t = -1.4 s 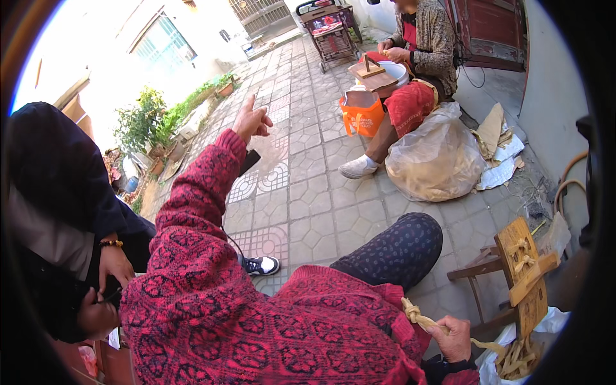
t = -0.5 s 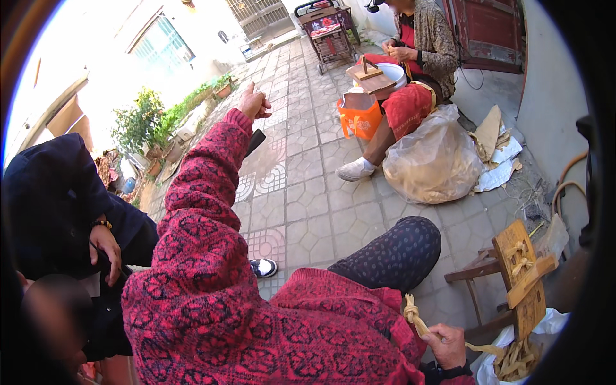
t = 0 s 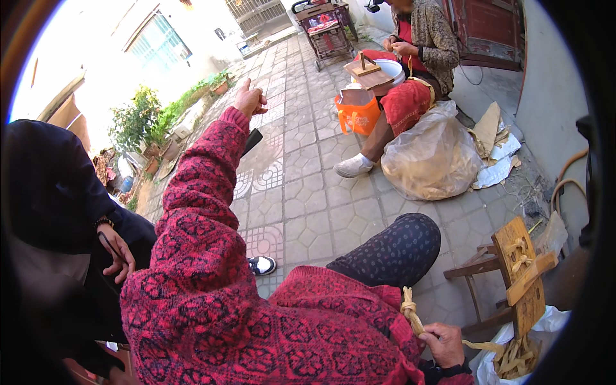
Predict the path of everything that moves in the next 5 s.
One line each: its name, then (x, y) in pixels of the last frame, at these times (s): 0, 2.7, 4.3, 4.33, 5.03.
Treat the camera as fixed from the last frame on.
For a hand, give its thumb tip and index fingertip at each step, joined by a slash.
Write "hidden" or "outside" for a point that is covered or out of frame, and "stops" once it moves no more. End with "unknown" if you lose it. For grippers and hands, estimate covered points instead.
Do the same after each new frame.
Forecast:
long tan tofu-skin strip: (418, 326) (460, 311) (454, 333) (453, 335) (464, 324)
left hand: (260, 91)/(247, 79) (490, 344)/(560, 286) (445, 329)/(450, 321) (444, 329)/(449, 320) (463, 314)/(450, 313)
right hand: (422, 338)/(421, 334) (460, 324)/(458, 317) (450, 343)/(445, 348) (450, 345)/(444, 349) (456, 341)/(451, 347)

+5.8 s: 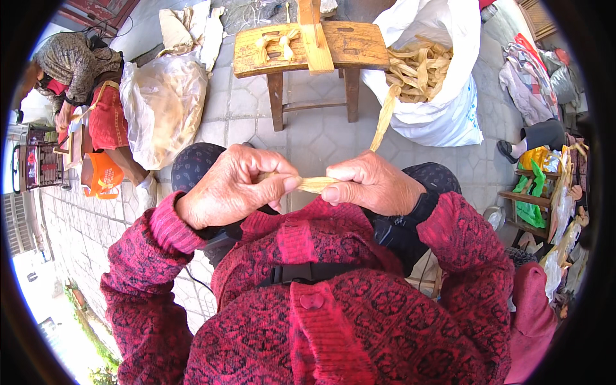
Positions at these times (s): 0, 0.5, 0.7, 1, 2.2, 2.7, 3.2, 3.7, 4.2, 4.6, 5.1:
long tan tofu-skin strip: (314, 184) (315, 153) (320, 119) (328, 45) (325, 45) (350, 49) (305, 120) (326, 110) (323, 120) (305, 113) (316, 102)
left hand: (295, 182)/(297, 192) (294, 152)/(292, 165) (299, 115)/(301, 128) (305, 41)/(309, 50) (299, 33)/(294, 39) (265, 26)/(267, 29) (310, 95)/(319, 125) (322, 112)/(326, 119) (308, 116)/(314, 103) (306, 93)/(308, 80) (329, 118)/(329, 75)
right hand: (322, 197)/(337, 197) (329, 164)/(344, 167) (333, 123)/(343, 134) (343, 49)/(352, 61) (331, 45)/(345, 56) (351, 50)/(359, 72) (312, 126)/(306, 122) (314, 137)/(312, 128) (314, 99)/(317, 111) (315, 102)/(314, 103) (327, 88)/(319, 99)

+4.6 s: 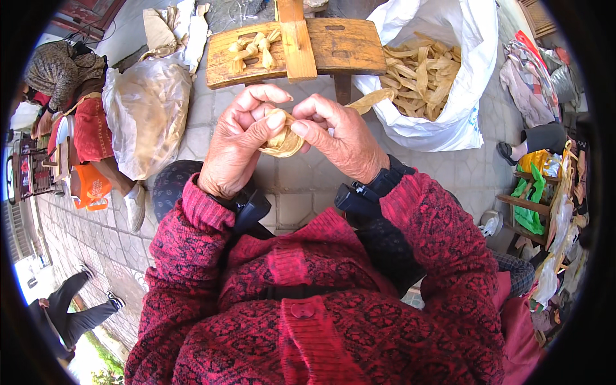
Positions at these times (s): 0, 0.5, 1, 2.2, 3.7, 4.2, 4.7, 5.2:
long tan tofu-skin strip: (283, 140) (296, 126) (295, 134) (310, 124) (283, 115) (304, 22) (339, 56) (333, 96)
left hand: (281, 117)/(286, 98) (310, 146)/(311, 93) (267, 100)/(312, 105) (265, 84)/(306, 107) (254, 91)/(249, 95) (277, 16)/(276, 23) (251, 25)/(252, 48) (241, 36)/(232, 44)
right hand: (294, 126)/(294, 123) (309, 108)/(301, 119) (311, 105)/(313, 100) (339, 131)/(348, 145) (306, 121)/(321, 129) (328, 26)/(343, 35) (350, 61)/(357, 77) (344, 106)/(351, 116)

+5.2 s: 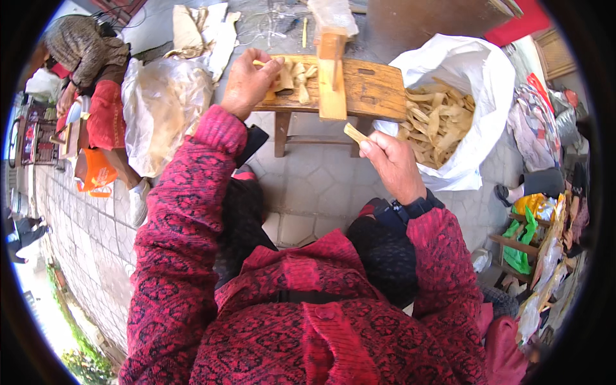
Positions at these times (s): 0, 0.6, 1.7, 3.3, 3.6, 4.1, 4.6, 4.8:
long tan tofu-skin strip: (356, 135) (357, 156) (341, 155) (437, 129) (427, 126) (403, 134) (379, 144) (385, 143)
metal bucket: hidden hidden hidden hidden (148, 177) (257, 228) (263, 205) (262, 208)
left hand: (281, 62)/(269, 66) (153, 147)/(161, 151) unknown
right hand: (365, 145)/(369, 154) (363, 164)/(370, 174) (347, 160)/(356, 168) (419, 129)/(402, 140) (411, 123)/(394, 130) (410, 187)/(381, 167) (363, 168)/(362, 162) (363, 160)/(362, 149)

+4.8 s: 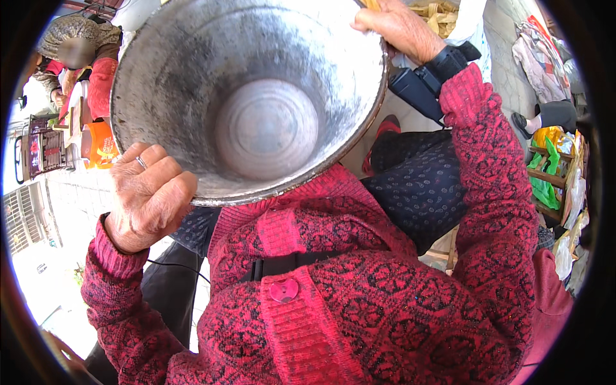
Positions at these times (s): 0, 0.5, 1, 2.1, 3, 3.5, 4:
long tan tofu-skin strip: (372, 6) (372, 60) (390, 59) (425, 49) (434, 29) (325, 63) (338, 12)
metal bucket: (255, 104) (272, 105) (308, 90) (322, 92) stops
bunch of tofu-skin knots: outside outside outside outside (296, 52) (313, 83) (329, 114)
left hand: (184, 200)/(184, 187) (225, 203)/(226, 194) (285, 173)/(281, 169) (273, 34)/(268, 14) (288, 52)/(292, 22) (337, 16)/(368, 54) (317, 14)/(312, 21)
right hand: (352, 20)/(352, 21) (361, 69)/(359, 67) (382, 65)/(380, 63) (407, 49)/(405, 57) (417, 33)/(408, 25) (340, 22)/(309, 15) outside

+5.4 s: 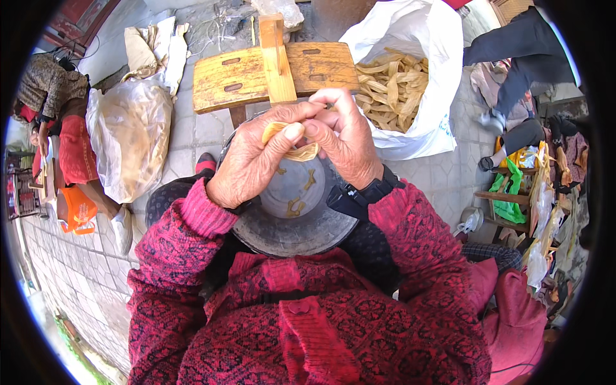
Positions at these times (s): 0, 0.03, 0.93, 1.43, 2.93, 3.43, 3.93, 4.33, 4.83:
long tan tofu-skin strip: (296, 146) (296, 148) (301, 130) (294, 139) (302, 148) (294, 140) (292, 51) (312, 77) (307, 147)
left hand: (303, 132)/(316, 106) (297, 127)/(316, 109) (280, 110)/(283, 120) (263, 113)/(261, 115) (287, 141)/(298, 150) (274, 143)/(277, 136) (264, 49)/(265, 51) (251, 63)/(255, 71) (295, 134)/(312, 154)
right hand: (310, 120)/(309, 106) (313, 116)/(314, 100) (320, 145)/(328, 127) (311, 149)/(318, 159) (323, 153)/(321, 131) (316, 138)/(317, 135) (311, 50)/(316, 51) (326, 81)/(323, 79) (270, 206)/(262, 198)

